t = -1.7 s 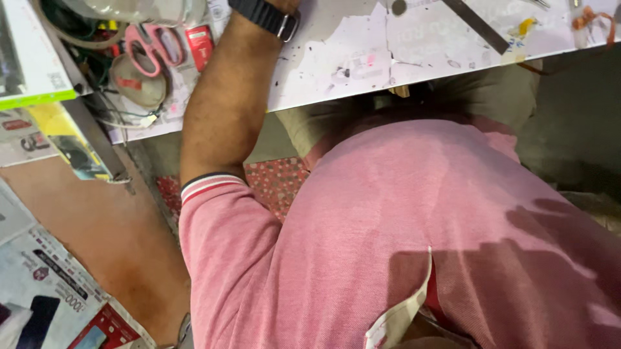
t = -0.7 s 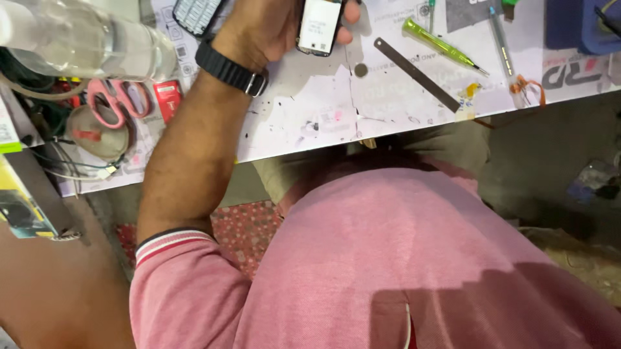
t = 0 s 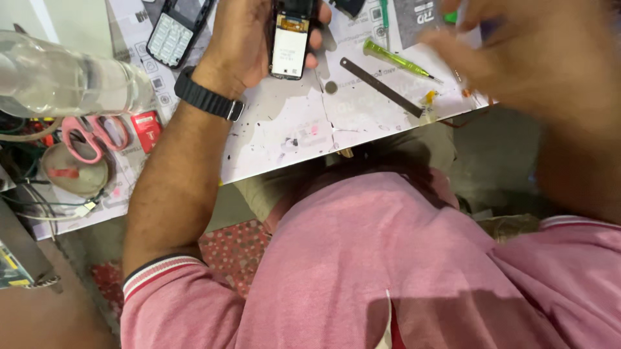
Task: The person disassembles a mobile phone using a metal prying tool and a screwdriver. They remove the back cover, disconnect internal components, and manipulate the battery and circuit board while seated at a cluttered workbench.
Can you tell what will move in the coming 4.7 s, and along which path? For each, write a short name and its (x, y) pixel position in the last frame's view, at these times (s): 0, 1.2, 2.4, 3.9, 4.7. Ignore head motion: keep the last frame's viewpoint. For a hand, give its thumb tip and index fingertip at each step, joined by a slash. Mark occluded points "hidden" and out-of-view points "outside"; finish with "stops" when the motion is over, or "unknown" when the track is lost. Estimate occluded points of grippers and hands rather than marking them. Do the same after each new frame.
opened black phone body with attached screen and circuit board: (292, 27) (293, 48) (296, 29) (292, 24) (297, 24)
yellow-green precision screwdriver: (401, 61) (401, 61) outside (334, 2) (394, 51)
left hand: outside (281, 8)/(304, 32) outside outside outside/(307, 2)
right hand: (426, 56)/(447, 18) (315, 193)/(308, 168) outside (312, 14)/outside (399, 73)/(411, 45)

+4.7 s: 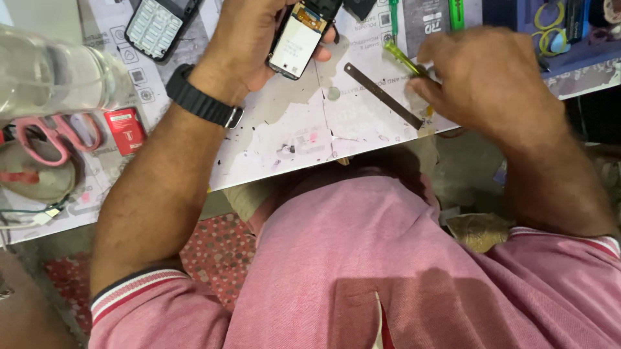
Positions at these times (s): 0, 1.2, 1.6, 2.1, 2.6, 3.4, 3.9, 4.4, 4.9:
opened black phone body with attached screen and circuit board: (307, 21) outside outside outside outside outside outside outside outside
left hand: outside outside outside outside outside outside (311, 11)/outside (305, 17)/outside (309, 11)/outside
right hand: (411, 86)/(427, 58) outside (326, 24)/outside (346, 27)/outside outside outside (351, 4)/outside (350, 8)/(354, 9) (350, 6)/(354, 16)

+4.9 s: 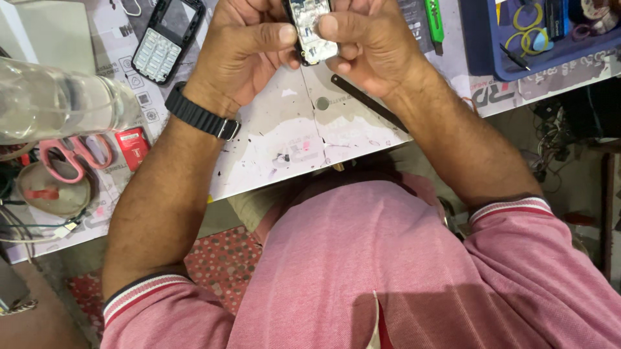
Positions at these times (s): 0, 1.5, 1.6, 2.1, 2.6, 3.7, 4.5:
opened black phone body with attached screen and circuit board: (310, 16) (303, 12) (303, 12) (300, 16) (296, 14) (293, 24) (284, 14)
yellow-green precision screwdriver: hidden hidden hidden hidden hidden (422, 4) outside
left hand: (289, 29)/(293, 15) (285, 37)/(292, 21) (282, 37)/(294, 19) (280, 32)/(285, 18) (280, 36)/(284, 14) (268, 14)/(294, 6) outside
right hand: (325, 20)/(331, 29) (327, 13)/outside (330, 15)/outside (322, 23)/outside (318, 37)/outside (413, 38)/(406, 25) outside

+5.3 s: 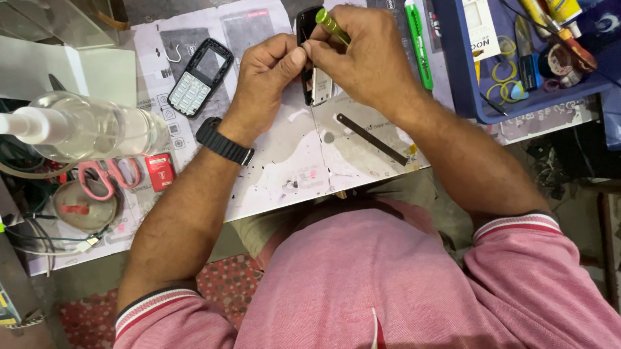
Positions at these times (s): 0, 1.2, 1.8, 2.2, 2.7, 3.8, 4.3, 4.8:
opened black phone body with attached screen and circuit board: (313, 58) (320, 60) (310, 74) (302, 77) (310, 79) (317, 68) (305, 63) (297, 76)
yellow-green precision screwdriver: (336, 31) (337, 31) (355, 9) (332, 9) (342, 11) (352, 5) (354, 34) (341, 10)
left hand: (300, 53)/(300, 70) (305, 54)/(305, 72) (292, 60)/(291, 78) (289, 54)/(305, 65) (299, 58)/(316, 59) (309, 56)/(315, 53) (296, 48)/(309, 46) (300, 52)/(323, 40)
right hand: (309, 44)/(320, 45) (318, 46)/(322, 52) outside/(364, 9) outside outside/(341, 10) outside (318, 48)/(326, 43) (334, 37)/(328, 25)

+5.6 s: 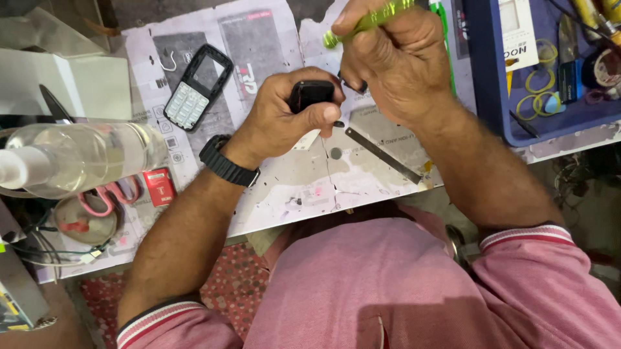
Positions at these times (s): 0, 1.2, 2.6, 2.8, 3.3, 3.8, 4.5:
opened black phone body with attached screen and circuit board: (312, 103) (317, 100) (338, 95) (335, 95) (338, 95) (336, 90) (333, 87)
yellow-green precision screwdriver: (374, 18) (334, 46) (368, 36) (365, 37) (360, 35) (366, 34) (357, 39)
left hand: (335, 111)/(340, 101) (339, 120)/(341, 100) (373, 113)/(344, 102) (369, 109)/(341, 102) (372, 111)/(345, 104) (372, 106)/(348, 97) (366, 99)/(350, 86)
right hand: (369, 39)/(346, 39) (334, 51)/(332, 54) (363, 44)/(360, 47) (359, 47)/(356, 48) (358, 44)/(352, 46) (362, 43)/(354, 44) (349, 48)/(346, 54)

